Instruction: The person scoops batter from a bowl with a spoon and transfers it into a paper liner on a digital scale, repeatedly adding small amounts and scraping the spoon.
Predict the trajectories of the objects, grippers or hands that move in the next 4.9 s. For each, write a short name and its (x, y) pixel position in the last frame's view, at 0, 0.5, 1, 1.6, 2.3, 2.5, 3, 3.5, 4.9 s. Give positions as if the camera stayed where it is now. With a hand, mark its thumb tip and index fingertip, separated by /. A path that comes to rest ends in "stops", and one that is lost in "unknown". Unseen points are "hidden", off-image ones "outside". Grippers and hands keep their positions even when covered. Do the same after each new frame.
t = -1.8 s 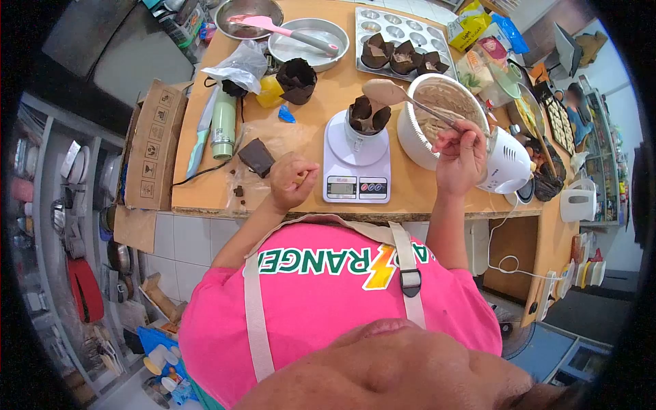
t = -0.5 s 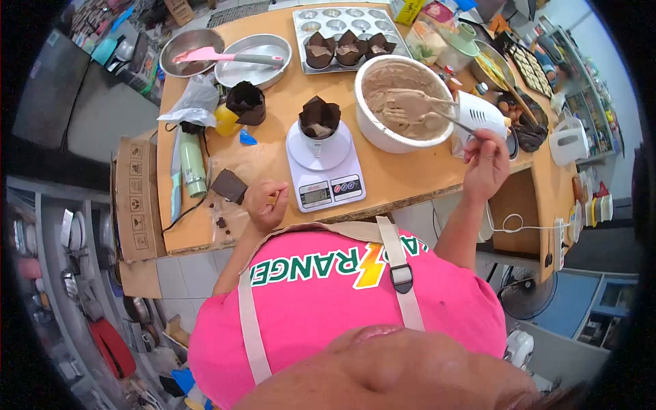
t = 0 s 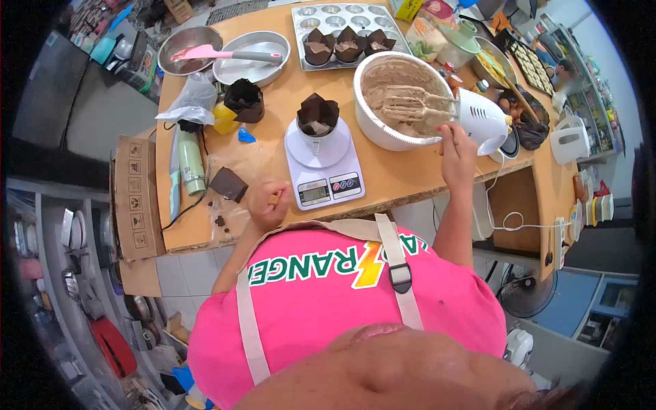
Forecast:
metal spoon: (428, 122) (422, 131) (416, 125) (449, 81) (435, 102) (438, 103) (422, 113) (380, 103) (442, 84)
left hand: (287, 182)/(283, 180) (389, 172)/(375, 133) (386, 167)/(372, 130) (291, 161)/(290, 159) stops
right hand: (443, 125)/(439, 125) (447, 122)/(438, 128) (464, 129)/(455, 132) (505, 108)/(491, 96) (458, 132)/(453, 119) (461, 133)/(458, 120) (445, 127)/(441, 119) (393, 105)/(395, 102) (489, 114)/(477, 100)

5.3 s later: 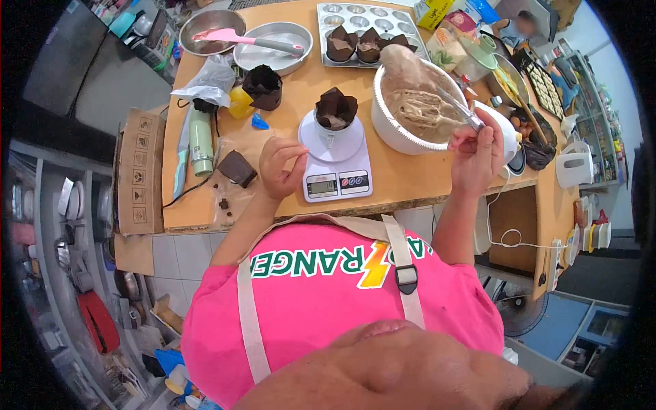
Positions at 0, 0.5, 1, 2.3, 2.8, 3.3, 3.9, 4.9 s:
metal spoon: (436, 89) (388, 95) (371, 102) (367, 106) (361, 111) (364, 110) (358, 114) (355, 116)
left hand: (306, 152)/(304, 146) (302, 134)/(295, 121) (288, 135)/(282, 126) (290, 136)/(284, 128) (287, 135)/(281, 127) stops
right hand: (492, 126)/(477, 108) (455, 135)/(437, 115) (422, 139)/(414, 122) (410, 147)/(404, 132) (402, 144)/(397, 134) (400, 147)/(394, 139) (394, 146)/(389, 138) (393, 148)/(387, 140)

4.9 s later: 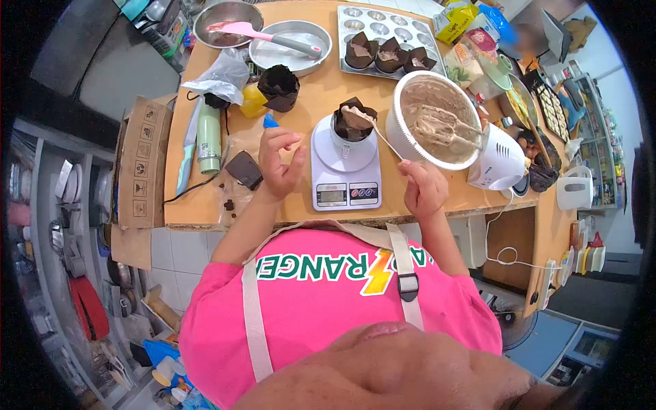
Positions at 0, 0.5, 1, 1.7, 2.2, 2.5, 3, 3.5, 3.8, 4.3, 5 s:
metal spoon: (376, 131) (375, 132) (370, 134) (368, 133) (369, 127) (369, 126) (366, 130) (373, 132) (390, 130) (411, 112) (451, 143)
right hand: (411, 167)/(406, 159) (409, 167)/(403, 161) (396, 162)/(391, 151) (374, 143)/(372, 137) (383, 141)/(380, 133) (384, 143)/(381, 136) (375, 156)/(375, 146) (385, 165)/(385, 150) (401, 176)/(405, 161) (466, 142)/(450, 129) (481, 159)/(474, 151)

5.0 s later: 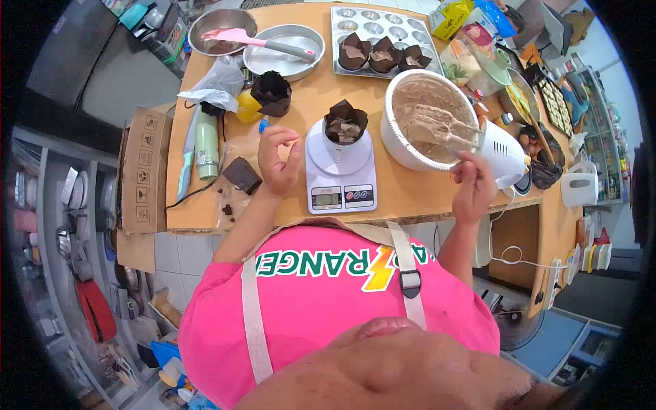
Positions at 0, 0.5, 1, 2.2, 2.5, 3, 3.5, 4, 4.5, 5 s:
metal spoon: (443, 143) (437, 146) (436, 133) (386, 120) (365, 125) (351, 136) (356, 135) (358, 133) (362, 130) (370, 127)
left hand: (298, 140)/(295, 133) (301, 141)/(296, 134) (303, 142)/(298, 135) (302, 142)/(298, 132) (303, 143)/(298, 133) (305, 143)/(298, 132) (334, 143)/(339, 129) (338, 141)/(337, 134) stops
right hand: (475, 158)/(467, 151) (451, 148)/(444, 152) (479, 149)/(470, 147) (438, 133)/(424, 123) (392, 136)/(387, 129) (364, 142)/(363, 136) (371, 145)/(368, 136) (372, 148)/(369, 139) (377, 151)/(377, 138) (394, 159)/(393, 145)

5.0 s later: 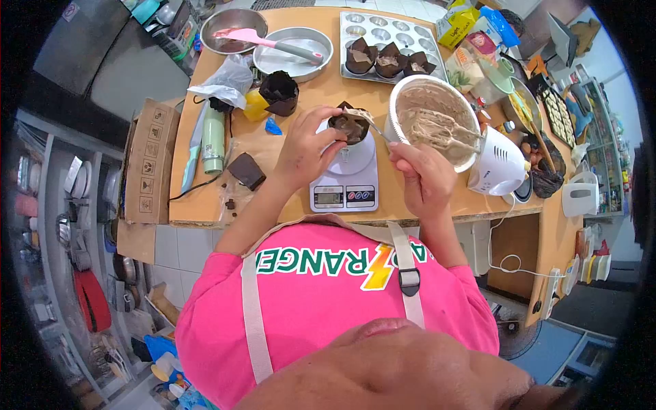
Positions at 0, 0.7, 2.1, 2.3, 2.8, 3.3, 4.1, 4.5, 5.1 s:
metal spoon: (373, 125) (408, 111) (430, 154) (426, 149) (452, 129) (483, 115) (437, 104) (380, 118) (359, 125)
left hand: (340, 143)/(340, 134) (297, 132)/(293, 127) (307, 139)/(303, 134) (306, 139)/(302, 133) unknown
right hand: (395, 156)/(395, 143) (468, 138)/(451, 125) (450, 154)/(440, 158) (463, 158)/(453, 159) (494, 160)/(484, 152) (520, 159)/(512, 141) (506, 137)/(489, 118) (435, 127)/(421, 121) (382, 132)/(374, 124)

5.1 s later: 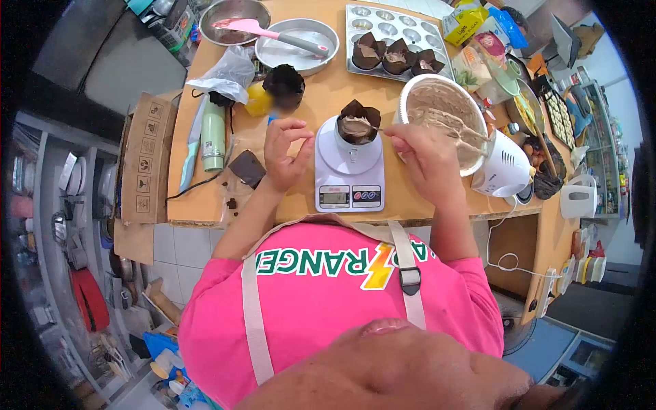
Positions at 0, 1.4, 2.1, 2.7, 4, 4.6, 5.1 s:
metal spoon: (374, 128) (373, 130) (384, 133) (385, 130) (430, 122) (372, 133) (377, 134)
left hand: (312, 137)/(308, 131) (343, 140)/(350, 132) (340, 141)/(346, 135) (339, 141)/(347, 134) (310, 128)/(305, 120) (310, 129)/(306, 120) (329, 138)/(324, 117)
right hand: (399, 136)/(391, 128) (394, 144)/(387, 137) (403, 165)/(403, 151) (404, 157)/(403, 144) (495, 183)/(479, 152) (387, 152)/(386, 142) (390, 167)/(391, 155)

